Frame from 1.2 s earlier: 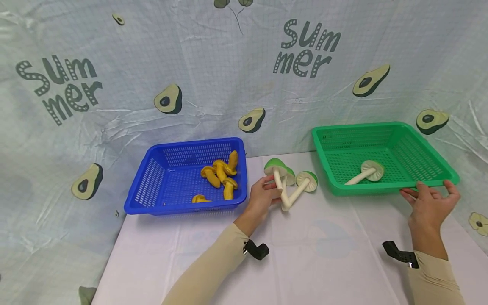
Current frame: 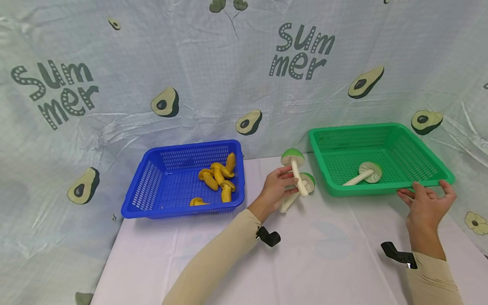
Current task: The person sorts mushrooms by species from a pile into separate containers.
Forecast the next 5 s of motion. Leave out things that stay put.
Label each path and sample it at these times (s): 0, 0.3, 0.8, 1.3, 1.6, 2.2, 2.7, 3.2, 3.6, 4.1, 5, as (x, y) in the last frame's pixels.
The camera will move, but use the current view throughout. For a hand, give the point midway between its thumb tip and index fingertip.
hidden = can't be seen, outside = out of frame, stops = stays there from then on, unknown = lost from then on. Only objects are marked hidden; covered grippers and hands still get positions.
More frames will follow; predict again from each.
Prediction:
green-capped mushroom with white stem: (295, 168) (302, 163) (310, 157) (314, 153) (318, 152) (349, 162) stops
left hand: (293, 173) (300, 168) (308, 161) (312, 156) (315, 156) (309, 160) (292, 166) (280, 173) (273, 178) (274, 187) (276, 186)

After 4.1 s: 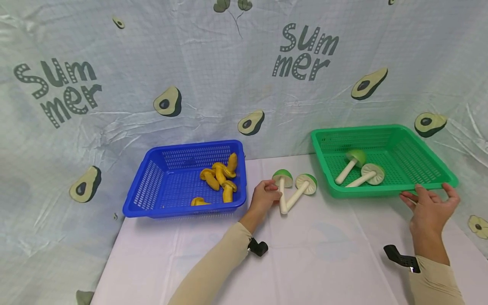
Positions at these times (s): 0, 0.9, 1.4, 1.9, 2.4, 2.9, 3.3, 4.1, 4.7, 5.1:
green-capped mushroom with white stem: (282, 186) (281, 184) (280, 180) (287, 172) (296, 164) (304, 160) (310, 157) (321, 152) (334, 161) (334, 161)
left hand: (276, 188) (278, 187) (277, 182) (284, 175) (292, 166) (301, 162) (307, 159) (319, 153) (315, 156) (298, 165)

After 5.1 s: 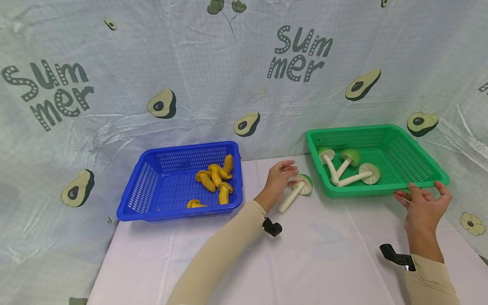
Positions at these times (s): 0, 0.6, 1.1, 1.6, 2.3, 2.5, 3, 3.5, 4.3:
green-capped mushroom with white stem: (298, 189) (298, 189) (299, 189) (298, 194) (296, 178) (298, 174) (307, 167) (316, 161) (333, 163)
left hand: (294, 166) (286, 181) (290, 190) (293, 197) (293, 181) (296, 177) (305, 169) (314, 163) (321, 165)

